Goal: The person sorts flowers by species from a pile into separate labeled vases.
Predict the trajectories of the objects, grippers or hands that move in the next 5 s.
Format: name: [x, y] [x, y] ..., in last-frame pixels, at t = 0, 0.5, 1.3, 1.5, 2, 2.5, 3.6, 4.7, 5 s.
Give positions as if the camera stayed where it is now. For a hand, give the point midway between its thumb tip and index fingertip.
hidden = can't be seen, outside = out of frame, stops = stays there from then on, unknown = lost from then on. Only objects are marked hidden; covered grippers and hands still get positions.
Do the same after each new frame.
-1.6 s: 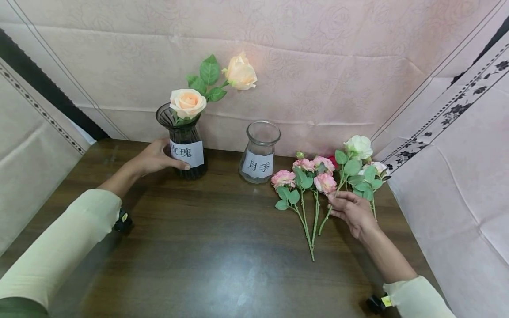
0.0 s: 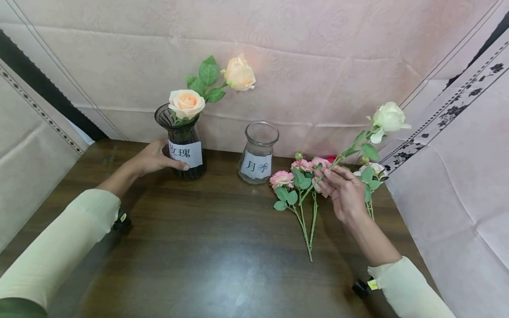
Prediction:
large white rose: [360, 141] [362, 127] [352, 102] [345, 98] [330, 94] [306, 86] [257, 92] [236, 95] [236, 95]
right hand: [325, 168] [321, 150] [302, 125] [295, 120] [278, 112] [251, 101] [206, 109] [202, 145] [211, 156]

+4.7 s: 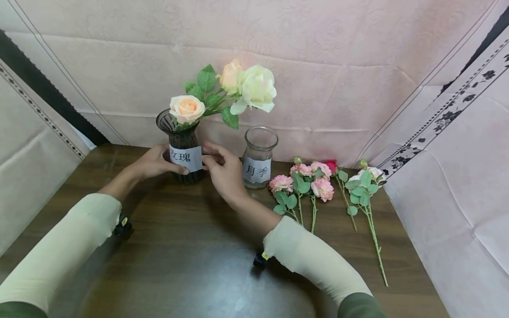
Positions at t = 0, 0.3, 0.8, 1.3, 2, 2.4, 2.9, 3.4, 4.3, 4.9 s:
red rose: [340, 180] [340, 180] [340, 180] [340, 180] [340, 180] [340, 180] [340, 180] [340, 180] [342, 180] [345, 168]
right hand: [202, 149] [211, 160] [234, 172] [262, 176] [296, 178] [316, 180] [345, 181] [351, 193] [340, 199] [337, 188]

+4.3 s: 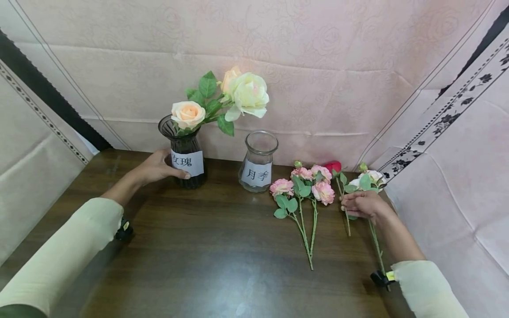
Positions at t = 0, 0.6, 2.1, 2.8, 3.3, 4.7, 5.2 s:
red rose: [340, 184] [342, 172] [333, 135] [312, 123] [295, 119] [248, 108] [230, 109]
right hand: [341, 202] [337, 192] [309, 154] [281, 141] [262, 136] [214, 119] [198, 125]

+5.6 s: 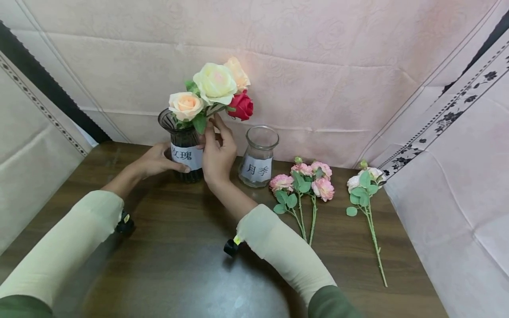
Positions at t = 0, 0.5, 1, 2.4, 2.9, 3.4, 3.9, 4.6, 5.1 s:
red rose: [231, 108] [216, 108] stops
left hand: [188, 159] [187, 158] [187, 156] [182, 181] [216, 193] [233, 181] [242, 170] [250, 164] [253, 163]
right hand: [209, 117] [200, 120] [203, 140] [281, 150] [298, 159] [310, 170] [318, 183] [318, 208] [311, 211]

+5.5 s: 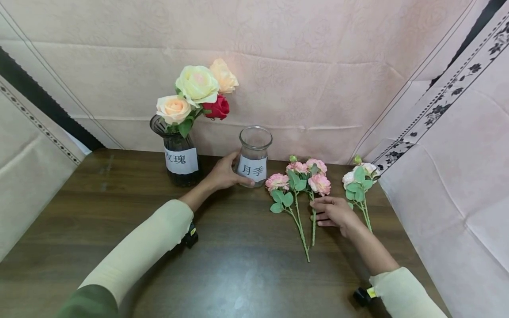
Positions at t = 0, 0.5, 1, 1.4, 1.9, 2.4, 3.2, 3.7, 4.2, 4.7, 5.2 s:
pink China rose sprig: [314, 191] [313, 191] [318, 187] [322, 180] [325, 170] [330, 156] [338, 133] [336, 118] [317, 120] [296, 118] [280, 129]
right hand: [309, 204] [307, 204] [311, 199] [314, 190] [315, 178] [317, 163] [322, 137] [318, 121] [299, 125] [279, 128] [267, 141]

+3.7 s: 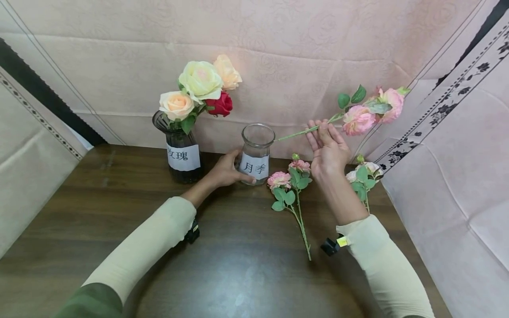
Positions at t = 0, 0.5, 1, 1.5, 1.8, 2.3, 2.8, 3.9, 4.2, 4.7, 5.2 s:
pink China rose sprig: [340, 117] [320, 118] [300, 116] [283, 127] [279, 130] stops
right hand: [322, 119] [302, 123] [282, 126] [270, 139] [270, 148] [284, 157] [301, 160] [306, 194] [302, 207] [296, 218] [296, 216]

